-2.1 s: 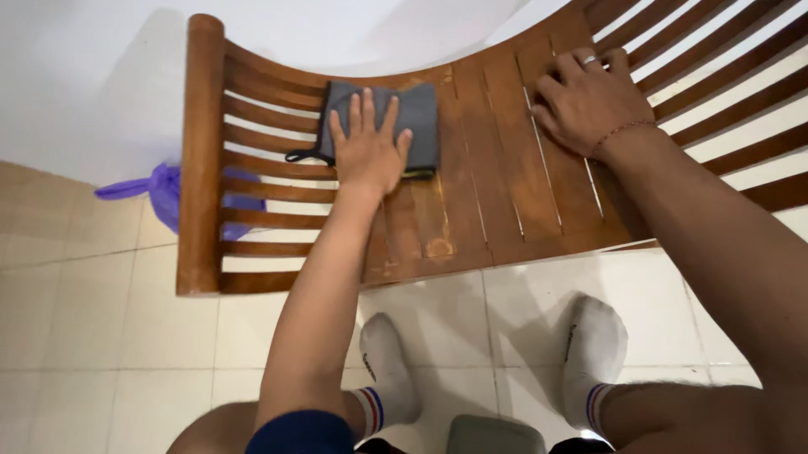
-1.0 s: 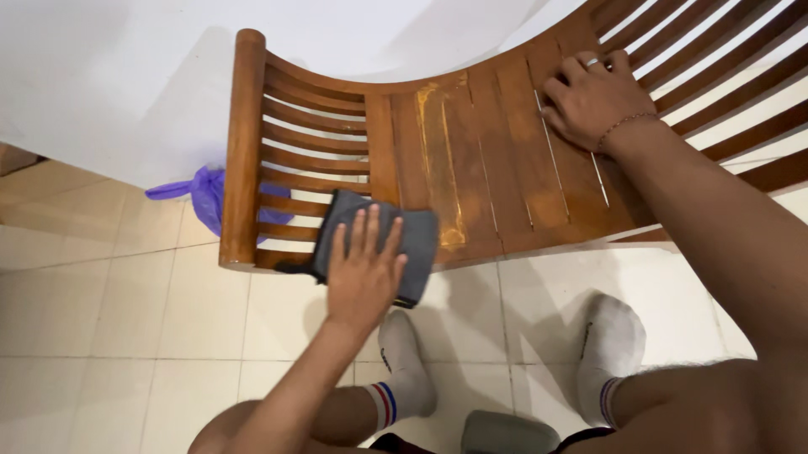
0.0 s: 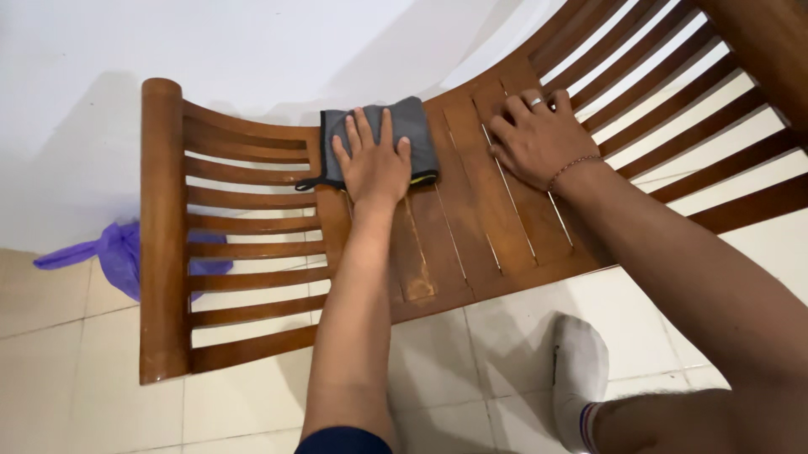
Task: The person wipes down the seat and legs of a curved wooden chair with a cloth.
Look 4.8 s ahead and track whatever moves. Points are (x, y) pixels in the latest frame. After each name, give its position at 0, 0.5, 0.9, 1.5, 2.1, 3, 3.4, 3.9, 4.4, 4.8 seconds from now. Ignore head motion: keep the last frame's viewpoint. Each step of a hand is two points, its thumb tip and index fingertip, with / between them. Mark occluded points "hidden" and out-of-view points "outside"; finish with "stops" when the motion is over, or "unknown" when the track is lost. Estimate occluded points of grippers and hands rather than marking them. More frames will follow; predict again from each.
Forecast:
gray and yellow cleaning cloth: (377, 144) (490, 243) (471, 256) (441, 161) (431, 158) (495, 146) (469, 114) (484, 230) (526, 180) (491, 120)
left hand: (404, 138)/(382, 108) (510, 254)/(512, 221) (389, 218)/(406, 211) (415, 217)/(408, 202) (420, 220)/(409, 203) (418, 224)/(408, 209) (420, 221)/(410, 205) (415, 226)/(402, 210) (416, 229)/(407, 212) (420, 234)/(409, 215)
right hand: (496, 149)/(498, 123) (482, 178)/(471, 155) (429, 272)/(423, 220) (404, 180)/(399, 135) (398, 172)/(396, 128) (446, 154)/(455, 107) (424, 118)/(437, 77) (437, 247)/(430, 193) (473, 191)/(479, 140) (443, 119)/(460, 71)

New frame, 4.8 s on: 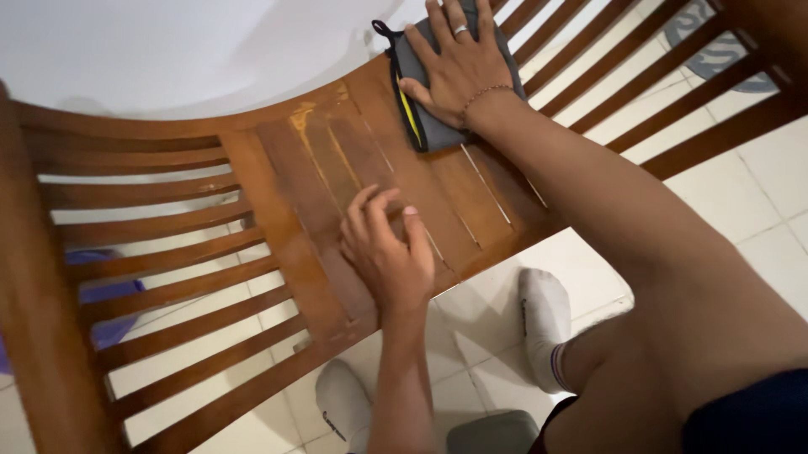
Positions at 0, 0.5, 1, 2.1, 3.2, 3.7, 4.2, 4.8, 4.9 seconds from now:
gray and yellow cleaning cloth: (454, 76) (402, 166) (409, 219) (348, 209) (276, 126) (320, 175) (387, 237) (347, 100) (346, 104)
left hand: (410, 211)/(393, 193) (403, 222)/(399, 207) (449, 205)/(411, 170) (404, 214)/(367, 167) (320, 106)/(282, 82) (362, 175)/(328, 139) (436, 240)/(403, 199) (387, 84)/(350, 58) (386, 86)/(349, 58)
right hand: (403, 80)/(411, 24) (357, 188)/(349, 136) (428, 127)/(419, 104) (448, 117)/(449, 90) (451, 124)/(449, 94) (450, 118)/(449, 96) (450, 125)/(450, 103) (455, 121)/(450, 93) (454, 121)/(450, 94)

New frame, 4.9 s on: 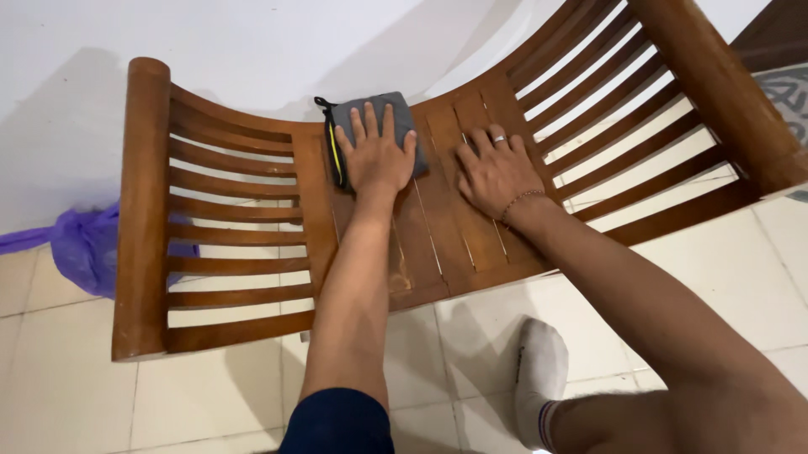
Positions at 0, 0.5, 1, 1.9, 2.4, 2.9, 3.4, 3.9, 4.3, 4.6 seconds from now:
gray and yellow cleaning cloth: (375, 141) (434, 231) (429, 244) (413, 143) (437, 251) (486, 143) (438, 155) (444, 259) (443, 240) (425, 171)
left hand: (412, 132)/(386, 104) (467, 235)/(443, 197) (342, 201)/(341, 185) (372, 216)/(343, 185) (371, 216)/(339, 186) (375, 216)/(345, 186) (380, 218)/(354, 189) (377, 217)/(352, 187) (380, 221)/(357, 190) (382, 221)/(357, 190)
right hand: (462, 174)/(463, 150) (453, 168)/(450, 135) (382, 243)/(395, 189) (376, 138)/(385, 105) (409, 290)/(402, 227) (459, 157)/(457, 114) (401, 172)/(406, 128) (419, 298)/(408, 249) (423, 263)/(409, 227) (402, 189)/(393, 155)

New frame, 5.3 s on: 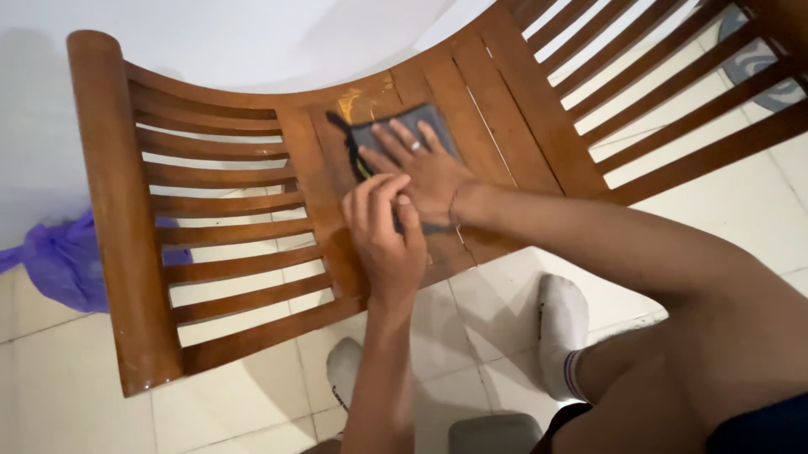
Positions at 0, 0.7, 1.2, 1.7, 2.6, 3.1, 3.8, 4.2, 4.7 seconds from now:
gray and yellow cleaning cloth: (407, 166) (374, 148) (344, 116) (346, 239) (300, 115) (341, 157) (420, 224) (418, 210) (395, 94)
left hand: (403, 200)/(405, 177) (439, 154)/(409, 115) (387, 104)/(368, 67) (398, 234)/(380, 188) (340, 95)/(317, 62) (390, 144)/(364, 105) (387, 173)/(389, 148) (344, 186)/(342, 162) (360, 185)/(349, 164)
right hand: (390, 204)/(367, 146) (462, 118)/(456, 97) (459, 123)/(459, 101) (460, 119)/(458, 99) (471, 125)/(467, 104) (460, 116)/(458, 97) (422, 198)/(411, 163) (385, 248)/(378, 170) (358, 113)/(364, 55)

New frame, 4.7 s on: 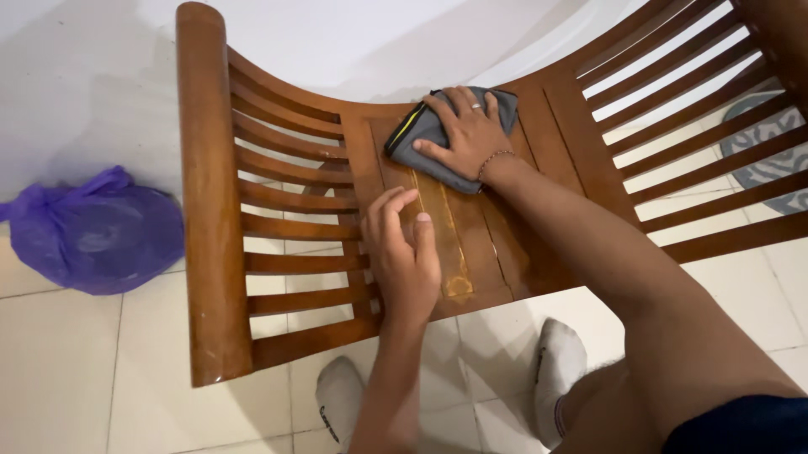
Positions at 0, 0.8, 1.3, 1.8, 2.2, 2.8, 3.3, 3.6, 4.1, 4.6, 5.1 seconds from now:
gray and yellow cleaning cloth: (452, 136) (524, 231) (537, 113) (543, 172) (527, 253) (475, 132) (481, 173) (487, 213) (441, 288) (345, 276) (410, 286)
left hand: (422, 218)/(414, 197) (441, 223)/(427, 195) (447, 225)/(434, 200) (441, 222)/(428, 200) (441, 213)/(427, 192) (444, 221)/(433, 201) (451, 258)/(437, 213) (427, 241)/(427, 225) (390, 218)/(396, 212) (327, 214)/(329, 203) (363, 209)/(359, 195)
right hand: (416, 148)/(429, 98) (491, 264)/(483, 204) (495, 126)/(516, 73) (506, 187)/(520, 132) (491, 268)/(499, 209) (437, 133)/(457, 88) (448, 182)/(460, 130) (449, 227)/(455, 171) (405, 327)/(398, 259) (335, 324)/(308, 293) (411, 302)/(372, 274)

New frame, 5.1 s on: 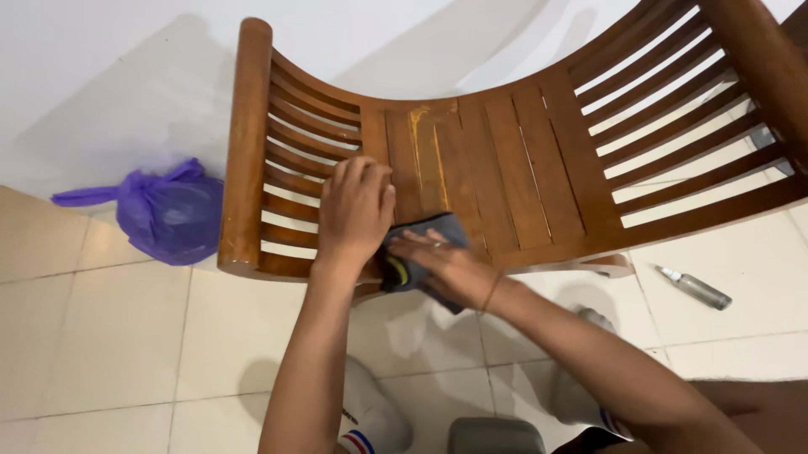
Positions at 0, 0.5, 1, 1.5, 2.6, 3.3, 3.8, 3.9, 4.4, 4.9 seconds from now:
gray and yellow cleaning cloth: (427, 259) (454, 144) (461, 157) (439, 243) (499, 165) (559, 150) (478, 142) (467, 164) (520, 232) (570, 151)
left hand: (387, 186)/(385, 174) (390, 198)/(390, 181) (386, 191)/(385, 168) (378, 176)/(372, 153) (392, 190)/(386, 167) (394, 185)/(389, 160) (395, 186)/(390, 162) stops
right hand: (427, 274)/(393, 246) (438, 143)/(430, 108) (448, 156)/(441, 121) (426, 251)/(407, 208) (483, 167)/(480, 129) (552, 150)/(536, 113) (463, 144)/(458, 108) (451, 171)/(447, 134) (506, 249)/(489, 211) (550, 154)/(549, 119)

